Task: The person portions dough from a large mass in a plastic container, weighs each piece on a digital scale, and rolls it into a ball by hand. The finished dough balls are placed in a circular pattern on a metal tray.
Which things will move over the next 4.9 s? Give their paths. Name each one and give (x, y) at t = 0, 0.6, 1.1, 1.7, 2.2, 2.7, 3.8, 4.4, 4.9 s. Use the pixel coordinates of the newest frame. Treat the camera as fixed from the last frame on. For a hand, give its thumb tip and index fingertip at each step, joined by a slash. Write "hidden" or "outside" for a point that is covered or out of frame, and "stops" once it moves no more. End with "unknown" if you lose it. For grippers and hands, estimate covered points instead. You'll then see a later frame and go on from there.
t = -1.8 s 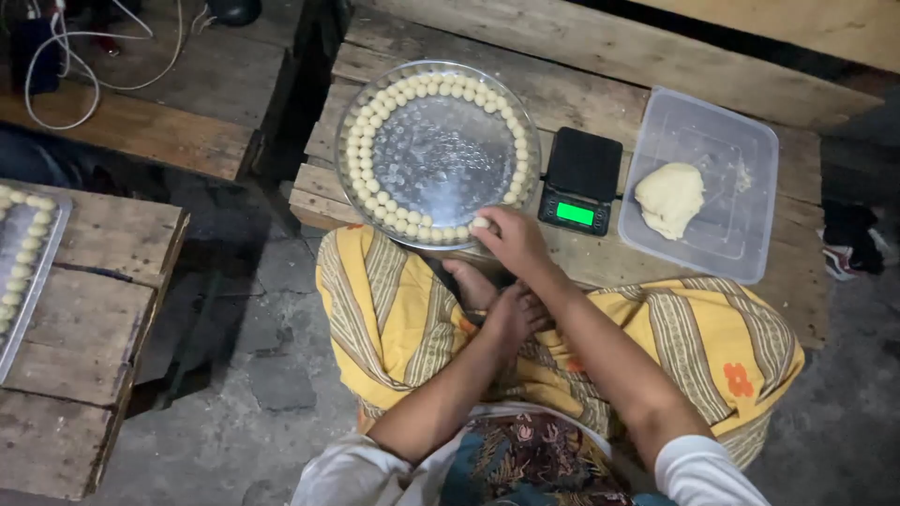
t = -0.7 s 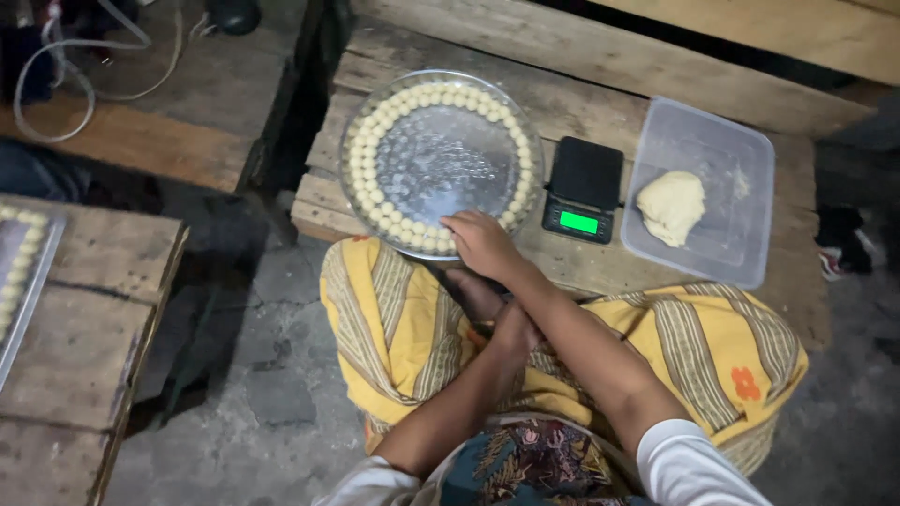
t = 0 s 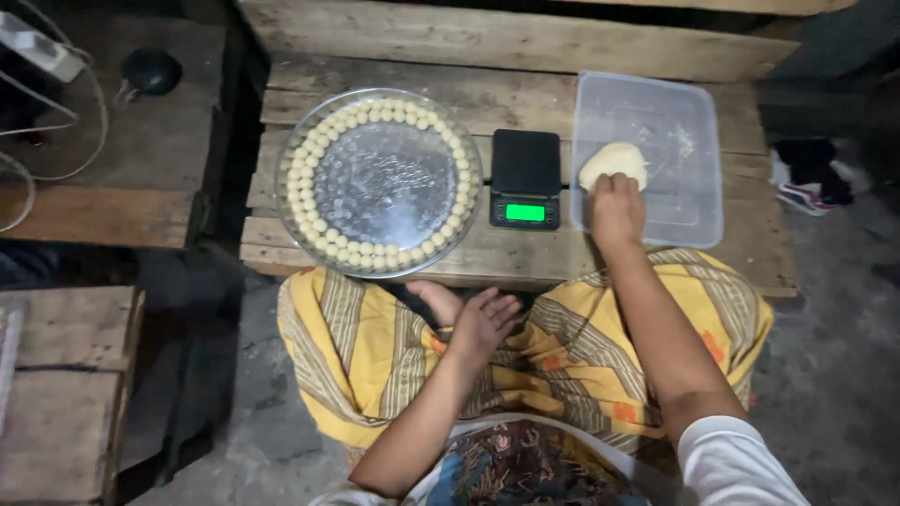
small dough portion: hidden hidden (620, 186) (520, 176) (520, 177) (520, 177) hidden hidden hidden
left hand: (488, 294)/(497, 288) (486, 291)/(496, 287) (487, 292)/(496, 288) (491, 291)/(501, 289) (494, 292)/(501, 274) (514, 307)/(502, 276) (493, 286)/(517, 279) (524, 352)/(554, 289) (534, 321)/(553, 288)
right hand: (593, 195)/(604, 184) (627, 179)/(629, 171) (628, 183)/(632, 173) (520, 195)/(524, 182) (484, 346)/(480, 288) (496, 308)/(474, 304) (499, 348)/(495, 314) (540, 350)/(559, 309) (550, 333)/(572, 288)

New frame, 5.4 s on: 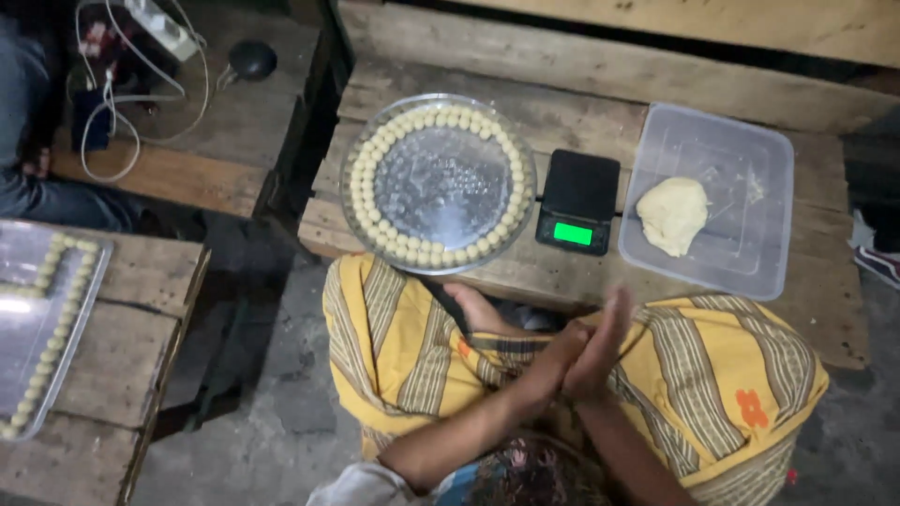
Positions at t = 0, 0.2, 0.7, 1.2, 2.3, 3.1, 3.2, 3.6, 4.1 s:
small dough portion: hidden hidden (437, 229) (440, 232) hidden (451, 252) stops
left hand: (586, 334)/(602, 324) (563, 326)/(565, 316) (455, 243)/(451, 232) (458, 241)/(448, 236) (463, 247)/(454, 242) (646, 320)/(658, 292) (650, 316)/(656, 290) stops
right hand: (578, 337)/(612, 296) (588, 340)/(616, 285) (592, 306)/(607, 276) (592, 297)/(592, 273) (568, 302)/(586, 275) (648, 221)/(657, 210) (649, 220)/(657, 214) (649, 224)/(657, 222) (648, 237)/(650, 234)

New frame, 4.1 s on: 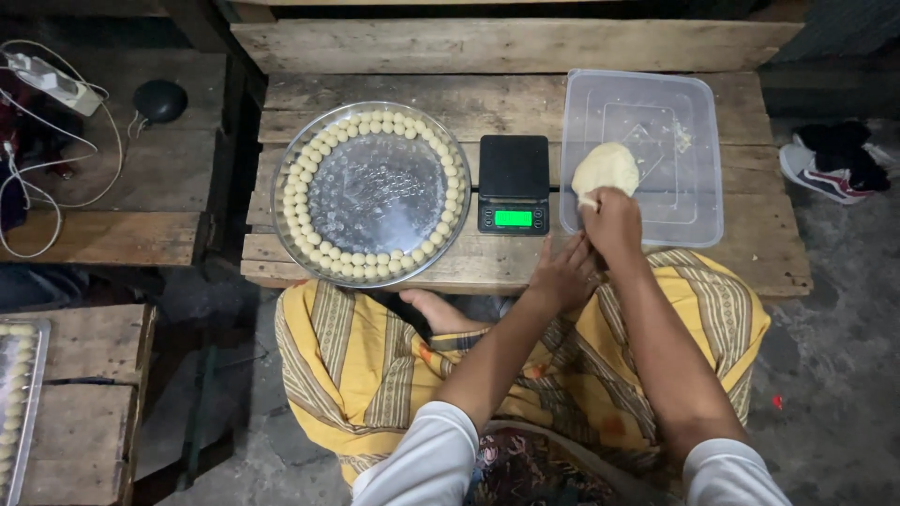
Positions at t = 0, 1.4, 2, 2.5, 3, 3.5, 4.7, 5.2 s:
small dough portion: (588, 202) (520, 283) (522, 274) (517, 227) (513, 178) stops
left hand: (601, 280)/(600, 250) (513, 277)/(518, 275) (502, 261)/(505, 270) (501, 278)/(504, 271) (503, 275)/(506, 273) (506, 272)/(510, 266) stops
right hand: (584, 204)/(586, 200) (515, 289)/(520, 282) (527, 278)/(524, 271) (566, 137)/(567, 131) (575, 211)/(583, 190) (585, 199)/(595, 184) (610, 190)/(608, 191) (600, 191)/(605, 196)

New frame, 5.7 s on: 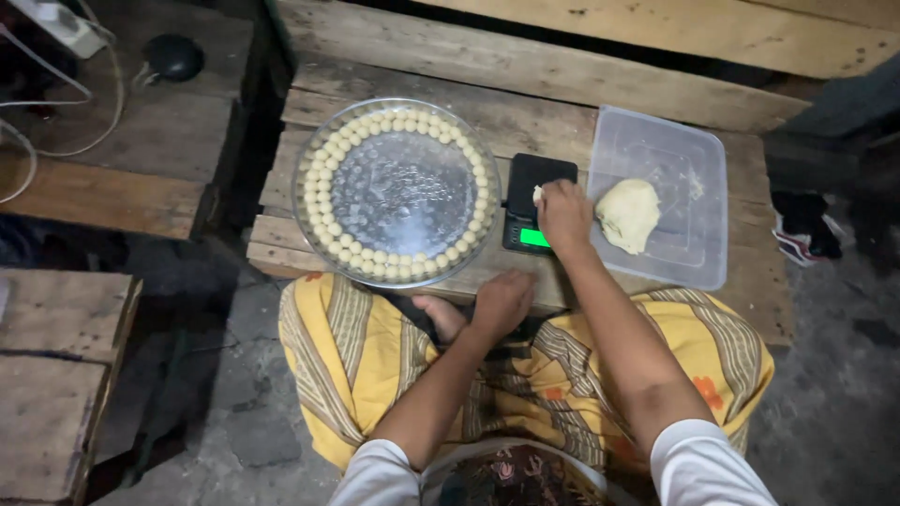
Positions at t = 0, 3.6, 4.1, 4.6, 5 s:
small dough portion: (539, 194) hidden hidden hidden (497, 346)
left hand: (532, 286)/(534, 282) (515, 350)/(518, 337) (544, 353)/(550, 316) (510, 364)/(526, 326) (501, 327)/(508, 326)
right hand: (542, 202)/(549, 187) (533, 391)/(565, 313) (562, 362)/(550, 332) (511, 358)/(538, 299) (539, 342)/(554, 286)

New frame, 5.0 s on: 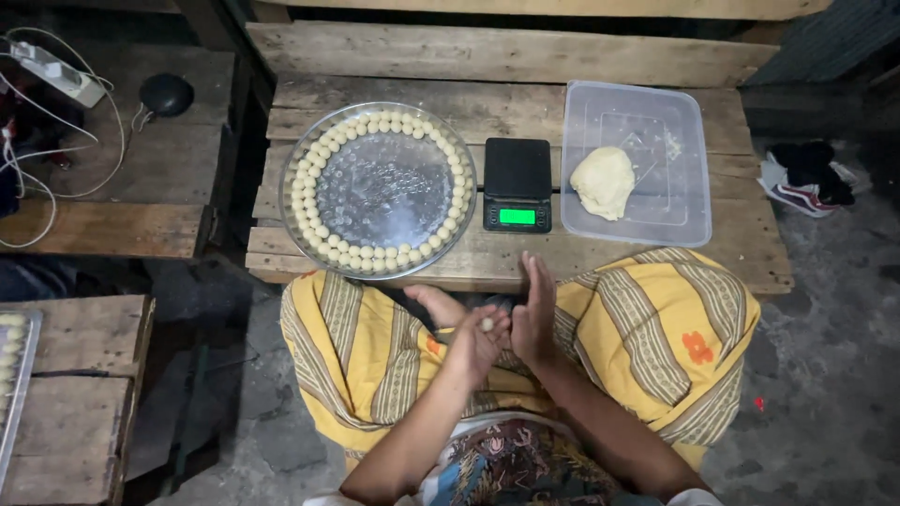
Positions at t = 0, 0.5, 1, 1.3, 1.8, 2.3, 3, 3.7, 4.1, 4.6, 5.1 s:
small dough portion: (487, 325) (417, 259) (399, 226) (409, 230) (411, 237) hidden hidden hidden hidden hidden hidden
small dough portion: hidden hidden hidden hidden hidden hidden hidden (630, 183) (640, 182) (684, 170) (542, 279)
left hand: (487, 306)/(495, 304) (433, 257)/(431, 254) (420, 229)/(407, 230) (426, 231)/(416, 232) (426, 235)/(418, 240) (487, 271)/(484, 267) (612, 218)/(628, 172) (628, 236)/(625, 178) (630, 236)/(624, 179) (627, 240)/(622, 180) (559, 280)/(563, 264)
right hand: (514, 312)/(527, 258) (519, 292)/(530, 253) (520, 288)/(530, 254) (519, 286)/(530, 254) (520, 284)/(527, 253) (621, 227)/(631, 201) (623, 170)/(633, 170) (628, 181)/(634, 180) (634, 181)/(643, 177) (690, 170)/(697, 168) (554, 286)/(558, 267)

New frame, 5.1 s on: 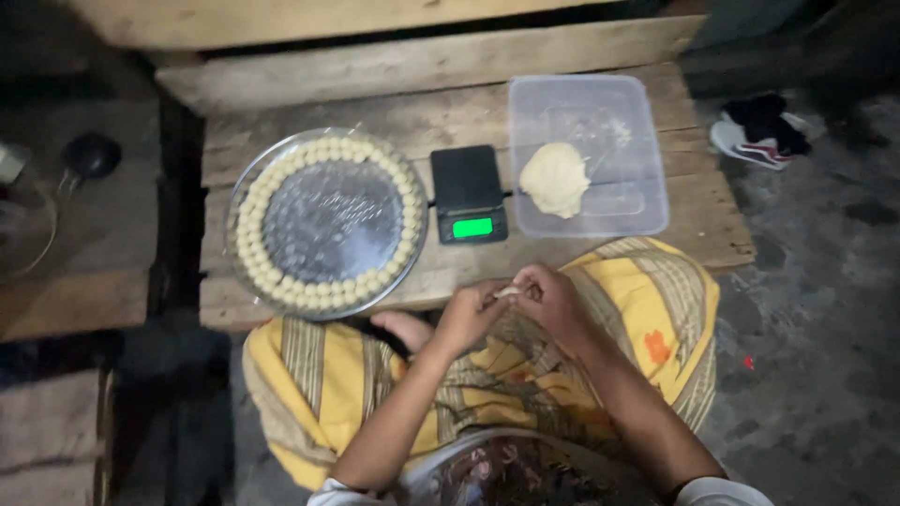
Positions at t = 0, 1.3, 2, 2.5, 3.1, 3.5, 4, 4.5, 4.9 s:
small dough portion: (506, 291) (459, 277) (464, 179) (462, 186) (462, 186) (462, 186) (462, 186) (473, 190) (489, 288)
tiny dough scrap: hidden (519, 278) (532, 249) (477, 294) (481, 282) (538, 220) (535, 224) (531, 229) (528, 234)
left hand: (518, 296)/(520, 277) (464, 269)/(469, 268) (484, 212)/(468, 181) (467, 290)/(478, 288) (464, 286)/(482, 291) (480, 291)/(486, 287) (484, 290)/(490, 286) stops
right hand: (518, 298)/(519, 279) (519, 276)/(517, 278) (530, 254)/(531, 251) (477, 296)/(475, 289) (481, 284)/(482, 274) (539, 226)/(542, 218) (495, 193)/(495, 188) (466, 204)/(472, 192) (493, 296)/(491, 282)

